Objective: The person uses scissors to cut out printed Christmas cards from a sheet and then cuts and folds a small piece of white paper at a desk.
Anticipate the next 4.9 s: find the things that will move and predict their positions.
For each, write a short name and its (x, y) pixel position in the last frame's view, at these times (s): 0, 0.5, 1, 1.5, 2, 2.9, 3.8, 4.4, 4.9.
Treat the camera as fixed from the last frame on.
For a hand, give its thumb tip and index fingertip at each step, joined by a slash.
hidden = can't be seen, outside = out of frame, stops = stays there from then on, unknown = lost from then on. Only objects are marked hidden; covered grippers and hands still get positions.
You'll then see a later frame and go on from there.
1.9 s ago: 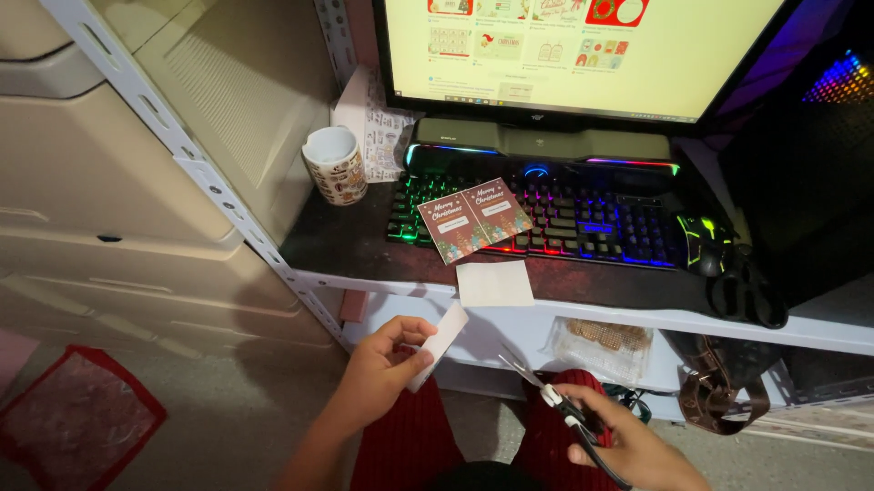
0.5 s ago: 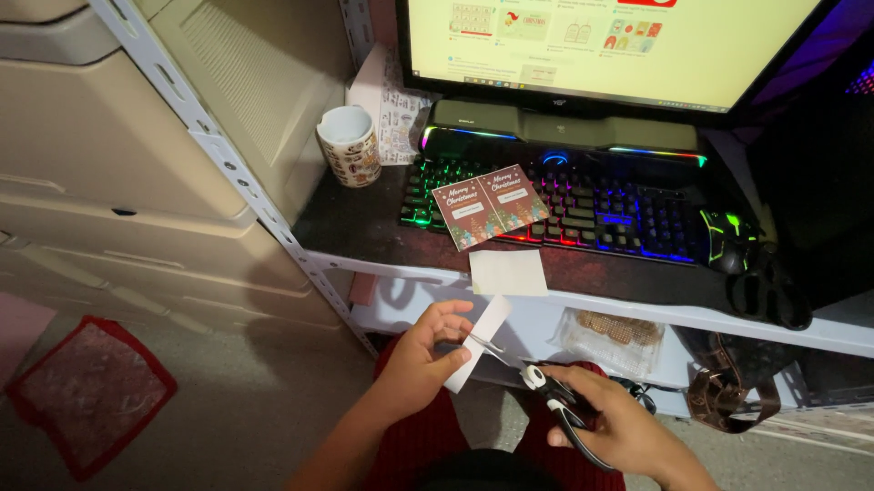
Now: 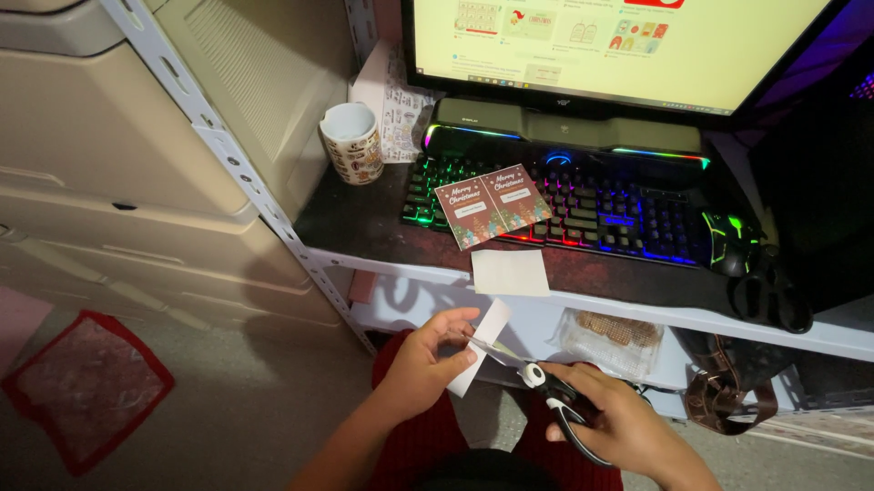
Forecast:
black and white scissors: (544, 382) (544, 381) (545, 380) (546, 378) (641, 306) (669, 290) stops
roll of white tape: (467, 368) (470, 369) (470, 369) (472, 372) (415, 330) (374, 213) (366, 223) stops
single Christmas card with white back: (509, 271) (509, 271) (509, 271) (509, 271) (509, 271) (509, 271) (509, 271) (531, 295) (529, 302)
short strip of white tape: hidden hidden hidden hidden (425, 266) (447, 200) (510, 240) (528, 257) (517, 271)
left hand: (473, 355)/(479, 317) (474, 358)/(487, 321) (474, 338)/(481, 331) (472, 335)/(475, 342) (410, 279)/(414, 274) (427, 222)/(433, 199) (418, 241)/(419, 214) (506, 275)/(494, 271) (494, 278)/(493, 260)
right hand: (546, 435)/(535, 368) (546, 434)/(538, 360) (550, 431)/(541, 359) (557, 420)/(542, 360) (662, 351)/(657, 295) (567, 282)/(565, 262) (528, 239)/(529, 242) (544, 256)/(540, 260) (534, 263)/(533, 269)

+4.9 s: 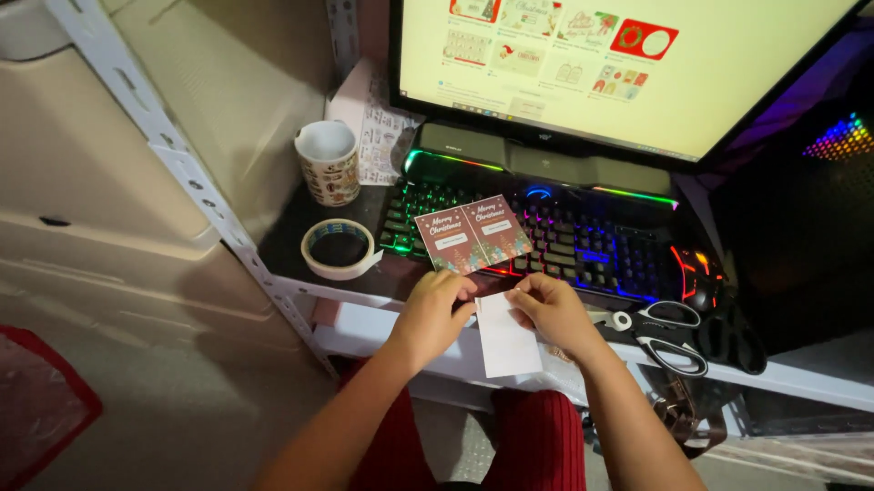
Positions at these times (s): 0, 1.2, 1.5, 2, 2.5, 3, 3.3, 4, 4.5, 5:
black and white scissors: (639, 327) (639, 327) (639, 327) (639, 327) (639, 327) (639, 327) (639, 322) (626, 385) (557, 400) (550, 396)
single Christmas card with white back: (508, 337) (512, 336) (512, 335) (512, 336) (512, 335) (531, 312) (491, 305) (466, 289) (507, 323) (502, 325)
left hand: (472, 309)/(472, 291) (477, 321)/(485, 316) (480, 320)/(487, 316) (482, 321)/(489, 312) (482, 319)/(487, 315) (539, 350)/(535, 335) (508, 335)/(506, 323) (492, 316)/(497, 336) (541, 345)/(517, 396) (538, 348)/(516, 401)
right hand: (513, 295)/(512, 301) (511, 300)/(515, 307) (512, 300)/(516, 306) (506, 303)/(515, 308) (553, 316)/(540, 300) (566, 332)/(560, 347) (676, 355)/(652, 313) (622, 430)/(629, 366) (556, 455)/(539, 377) (546, 440)/(534, 369)

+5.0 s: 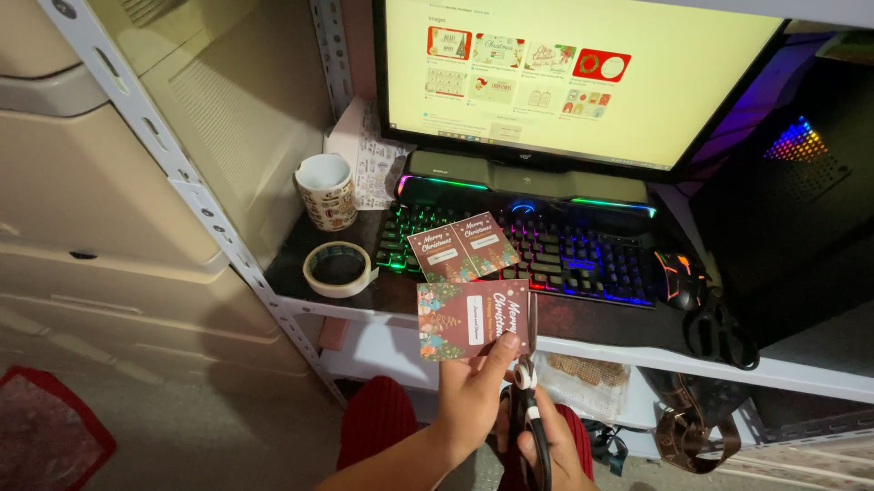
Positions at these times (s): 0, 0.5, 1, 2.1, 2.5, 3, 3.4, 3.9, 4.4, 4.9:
single Christmas card with white back: (472, 321) (467, 315) (464, 312) (462, 311) (462, 308) (460, 308) (460, 308) (460, 312) (459, 318) (461, 322)
left hand: (510, 343)/(492, 394) (503, 336)/(484, 383) (501, 335)/(475, 381) (498, 330)/(495, 357) (497, 328)/(501, 350) (495, 327)/(494, 318) (497, 327)/(475, 289) (497, 330)/(486, 307) (496, 336)/(490, 327) (497, 342)/(487, 375)
right hand: (520, 427)/(512, 366) (519, 426)/(500, 368) stops

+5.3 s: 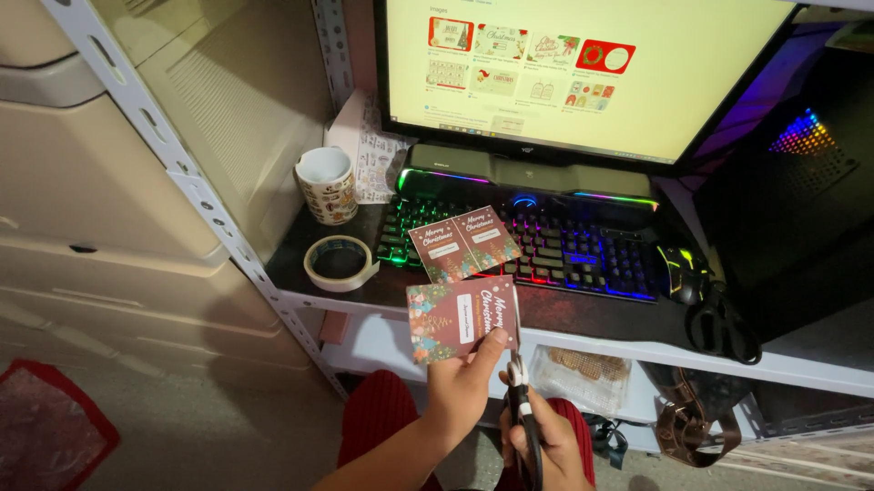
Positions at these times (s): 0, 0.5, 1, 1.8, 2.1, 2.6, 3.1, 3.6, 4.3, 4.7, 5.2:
black and white scissors: (519, 385) (591, 348) (613, 322) (615, 323) (626, 332) (625, 395) (612, 397) (603, 389) (619, 373) (718, 311) (709, 264)
roll of white tape: (337, 263) (337, 263) (337, 263) (364, 279) (406, 307) (515, 373) (522, 363) (511, 357) (441, 305) (323, 227) (323, 245)
single Christmas card with white back: (463, 319) (494, 337) (462, 306) stops
short strip of white tape: hidden hidden hidden hidden hidden hidden hidden (531, 337) (457, 277) (349, 225) (397, 237)
left hand: (499, 341)/(471, 384) (447, 319)/(466, 308) (438, 325)/(450, 300) (362, 292)/(377, 259) (403, 328)/(409, 301) (521, 341)/(530, 339) (518, 387)/(556, 334) (509, 382)/(546, 330) (437, 307)/(448, 293) (349, 228)/(352, 225) (390, 261)/(395, 233)
right hand: (516, 431)/(504, 373) (615, 389)/(611, 340) (640, 331)/(629, 314) (650, 343)/(638, 310) (654, 372)/(646, 321) (635, 452)/(624, 362) (635, 446)/(621, 370) (632, 426)/(615, 367) (632, 425)/(628, 350) (706, 333)/(746, 319) (698, 267)/(711, 265)

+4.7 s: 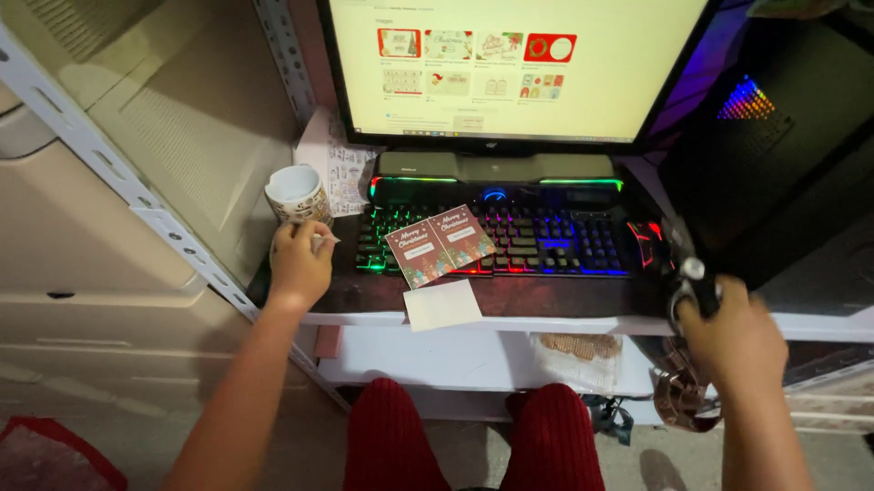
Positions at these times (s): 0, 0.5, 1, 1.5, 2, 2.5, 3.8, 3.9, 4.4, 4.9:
black and white scissors: (692, 280) (680, 236) (680, 253) stops
roll of white tape: (300, 245) (302, 264) stops
single Christmas card with white back: (442, 306) (442, 306) (442, 306) (434, 303) (473, 348) (470, 326) (466, 293) stops
short strip of white tape: (325, 240) (373, 247) (469, 305) (522, 308) (494, 294) (489, 305) (477, 301) stops
left hand: (326, 243)/(328, 240) (369, 271)/(371, 243) (464, 335)/(467, 291) (407, 333)/(413, 324) (471, 344)/(445, 298) (461, 315)/(459, 308) stops
right hand: (682, 302)/(719, 284) (669, 239)/(681, 236) (485, 319)/(483, 319) (539, 329)/(535, 327) (497, 343)/(511, 310) (511, 305)/(510, 310) (498, 301)/(503, 313) stops

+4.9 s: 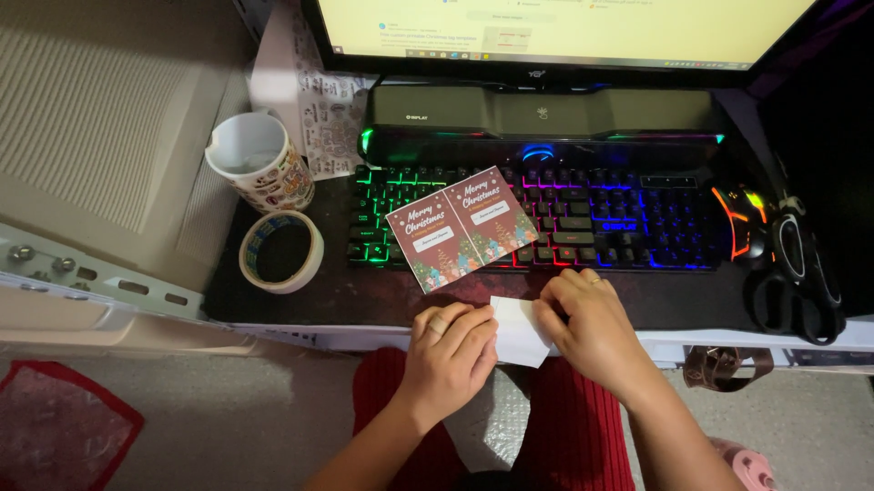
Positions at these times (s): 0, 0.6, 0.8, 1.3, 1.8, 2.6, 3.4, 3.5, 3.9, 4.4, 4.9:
single Christmas card with white back: (518, 333) (523, 336) (523, 333) (533, 353) (538, 354) (554, 392) (567, 405) (564, 409) (562, 416) (534, 404) (538, 415)
left hand: (493, 333)/(495, 328) (532, 368)/(508, 301) (484, 333)/(507, 308) (497, 342)/(509, 335) (517, 379)/(513, 376) (569, 438)/(569, 416) (556, 449)/(567, 421) (556, 451)/(566, 433) (560, 457)/(564, 435) (546, 442)/(536, 394) (546, 439)/(528, 403)
right hand: (539, 306)/(547, 314) (552, 294)/(585, 316) (567, 315)/(577, 313) (577, 361)/(576, 347) (581, 379)/(572, 371) (572, 432)/(576, 417) (591, 430)/(593, 400) (586, 438)/(591, 401) (577, 456)/(578, 396) (568, 443)/(560, 430) (568, 452)/(555, 440)

